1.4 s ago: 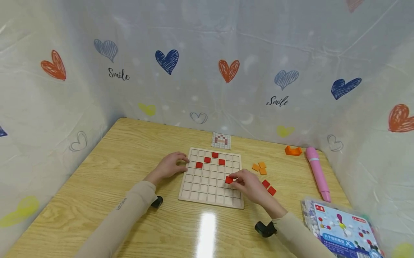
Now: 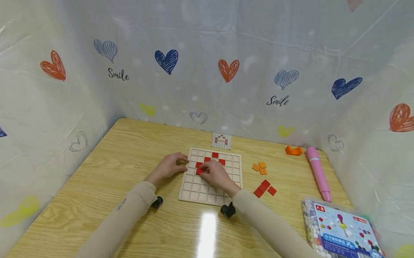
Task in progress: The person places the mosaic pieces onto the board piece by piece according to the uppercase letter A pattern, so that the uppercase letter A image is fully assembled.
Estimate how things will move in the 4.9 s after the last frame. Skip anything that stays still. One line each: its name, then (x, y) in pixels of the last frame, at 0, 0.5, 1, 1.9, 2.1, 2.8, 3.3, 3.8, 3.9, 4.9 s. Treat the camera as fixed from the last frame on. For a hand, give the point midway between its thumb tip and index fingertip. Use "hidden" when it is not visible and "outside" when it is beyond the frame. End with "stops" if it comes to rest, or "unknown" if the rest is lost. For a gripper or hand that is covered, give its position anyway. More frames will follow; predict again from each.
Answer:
red square mosaic tile: (272, 191) (272, 191) (272, 191) (272, 191) (272, 191) (272, 191) (272, 191) (272, 191) (272, 191) (253, 179)
right hand: (198, 172) (198, 172) (198, 171) (254, 187) (271, 192) (274, 193) (272, 194) (272, 192) (271, 192) (252, 181)

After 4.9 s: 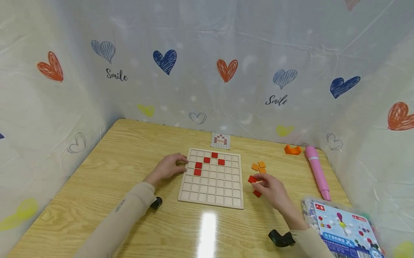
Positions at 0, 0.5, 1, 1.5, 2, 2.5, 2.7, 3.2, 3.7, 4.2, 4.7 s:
red square mosaic tile: (252, 179) (223, 178) (207, 178) (200, 180) stops
right hand: (251, 181) (222, 180) (206, 178) (198, 180) (197, 180) (197, 180) (196, 180) (210, 182) (258, 180) (268, 183) (268, 182)

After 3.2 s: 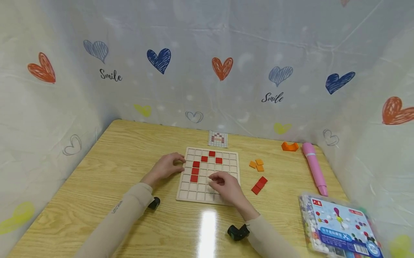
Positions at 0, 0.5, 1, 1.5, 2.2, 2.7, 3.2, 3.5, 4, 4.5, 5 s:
red square mosaic tile: (263, 181) (263, 181) (263, 181) (264, 179) (265, 179) (266, 179) (258, 169) (243, 169) (230, 169) (227, 168) (226, 168)
right hand: (208, 181) (256, 178) (266, 180) (266, 180) (265, 180) (266, 180) (257, 171) (242, 170) (230, 169) (226, 168) (226, 168)

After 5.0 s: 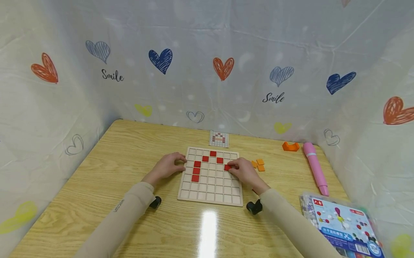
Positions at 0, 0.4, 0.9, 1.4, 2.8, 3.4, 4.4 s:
right hand: (227, 168) (226, 167) (226, 167) (244, 169) (264, 183) stops

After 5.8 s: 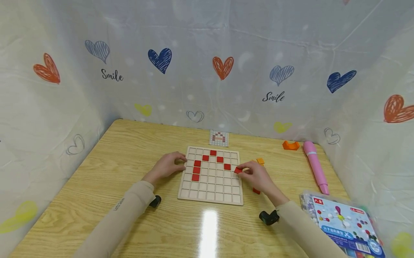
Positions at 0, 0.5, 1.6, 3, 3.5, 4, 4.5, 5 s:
red square mosaic tile: (238, 171) (230, 173) stops
right hand: (236, 172) (229, 172) (226, 175) (253, 181) (265, 190) (258, 188) (255, 189) (255, 189)

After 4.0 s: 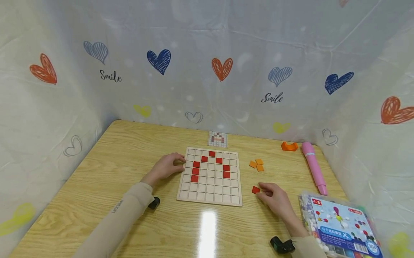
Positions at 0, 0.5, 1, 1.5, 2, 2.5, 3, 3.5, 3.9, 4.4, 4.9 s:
red square mosaic tile: (256, 190) (255, 189) (255, 189) (255, 189) (254, 185) (247, 181) (236, 179) (229, 181) stops
right hand: (257, 189) (253, 189) (254, 190) (254, 190) (252, 185) (245, 181) (234, 180) (228, 181) stops

